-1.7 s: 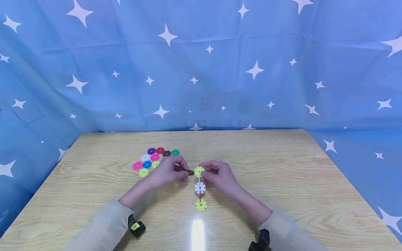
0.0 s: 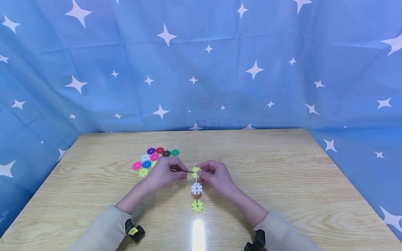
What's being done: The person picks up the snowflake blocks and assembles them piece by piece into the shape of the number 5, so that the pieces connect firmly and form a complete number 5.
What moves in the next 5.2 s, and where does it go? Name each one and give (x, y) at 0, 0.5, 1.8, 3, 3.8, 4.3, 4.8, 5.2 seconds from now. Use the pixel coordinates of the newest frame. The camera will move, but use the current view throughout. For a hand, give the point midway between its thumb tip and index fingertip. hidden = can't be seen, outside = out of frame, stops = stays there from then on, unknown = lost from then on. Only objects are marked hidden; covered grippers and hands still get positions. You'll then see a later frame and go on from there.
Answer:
purple snowflake block: (153, 175) (153, 175) (153, 175) (157, 178) (167, 171) (176, 172) (180, 174) (182, 175)
left hand: (192, 174) (192, 171) (166, 169) (163, 181) (173, 170) (180, 171) (185, 173) (187, 173)
right hand: (202, 171) (197, 171) (199, 173) (198, 173) (197, 174) (198, 174) (196, 175) (197, 177)

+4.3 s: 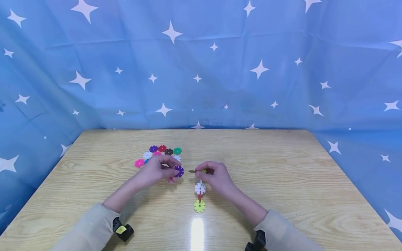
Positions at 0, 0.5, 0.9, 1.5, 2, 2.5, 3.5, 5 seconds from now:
yellow, white and red snowflake block chain: (200, 189) (200, 190) (200, 191) (201, 193) (194, 196) (191, 198) (191, 198) (196, 199)
purple snowflake block: (179, 171) (183, 173) (185, 174) (186, 176) (186, 173) (188, 175) (188, 175) (192, 176)
left hand: (183, 170) (188, 172) (189, 172) (191, 174) (189, 172) (191, 173) (183, 172) (155, 173)
right hand: (200, 173) (199, 174) (200, 176) (199, 178) (198, 175) (197, 175) (193, 177) (198, 178)

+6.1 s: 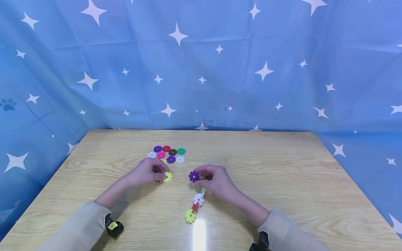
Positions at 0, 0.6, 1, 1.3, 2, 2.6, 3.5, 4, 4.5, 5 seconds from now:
yellow, white and red snowflake block chain: (199, 199) (200, 201) (199, 203) (200, 203) (203, 204) (203, 205) (204, 206) stops
purple snowflake block: (194, 176) (195, 178) (194, 179) (194, 180) (194, 181) (194, 182) stops
yellow snowflake block: (168, 177) (183, 176) (186, 176) (187, 176) stops
left hand: (172, 175) (186, 175) (189, 176) (190, 177) (191, 178) (189, 180) (188, 182) (190, 181) (192, 179) (186, 175)

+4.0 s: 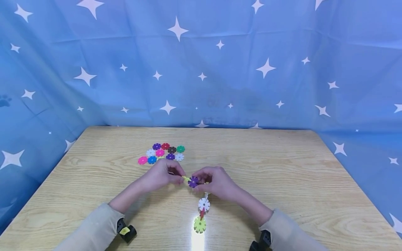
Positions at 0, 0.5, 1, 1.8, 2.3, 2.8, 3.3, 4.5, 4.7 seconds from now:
yellow snowflake block: hidden hidden hidden (162, 160) (162, 162) (162, 165) (166, 170) (181, 178) (182, 180)
left hand: (189, 180) (191, 178) (185, 173) (165, 160) (167, 162) (168, 166) (172, 171) (187, 175) (188, 177)

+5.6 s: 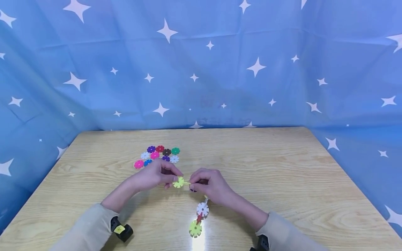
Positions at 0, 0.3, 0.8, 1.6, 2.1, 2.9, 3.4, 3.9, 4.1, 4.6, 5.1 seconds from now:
yellow, white and red snowflake block chain: (202, 210) (202, 208) (203, 208) (203, 209) (201, 211) (193, 212) stops
purple snowflake block: (193, 189) (193, 188) (193, 187) (194, 188) (192, 189) (193, 187) (200, 190) (203, 190) stops
yellow snowflake block: (187, 183) (187, 182) (188, 181) (188, 182) (187, 183) (189, 181) (196, 183) (201, 181) stops
yellow snowflake block: (178, 182) (179, 181) (180, 181) (179, 181) (179, 182) (182, 175) (191, 176) (198, 174) stops
left hand: (184, 179) (185, 178) (185, 177) (185, 178) (185, 178) (186, 173) (181, 172) (149, 159) (145, 161) stops
right hand: (195, 186) (195, 185) (195, 184) (196, 185) (193, 186) (194, 179) (197, 173) (204, 172) stops

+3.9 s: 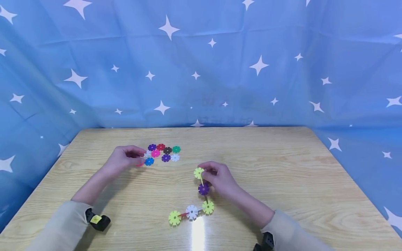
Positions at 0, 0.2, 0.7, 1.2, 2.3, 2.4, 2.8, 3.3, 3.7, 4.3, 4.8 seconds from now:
yellow, white and red snowflake block chain: (192, 212) (192, 211) (191, 212) (191, 212) (191, 209) (190, 208) (190, 206) (188, 207) (186, 209) (184, 206) (182, 208)
pink snowflake block: (139, 163) (140, 162) (140, 161) (139, 163) (176, 167) (180, 168) (193, 172) (194, 170) (195, 172) (192, 171) (191, 174)
left hand: (150, 158) (146, 160) (146, 162) (145, 163) (178, 168) (182, 169) (195, 172) (196, 172) (197, 174) (195, 174) (194, 175)

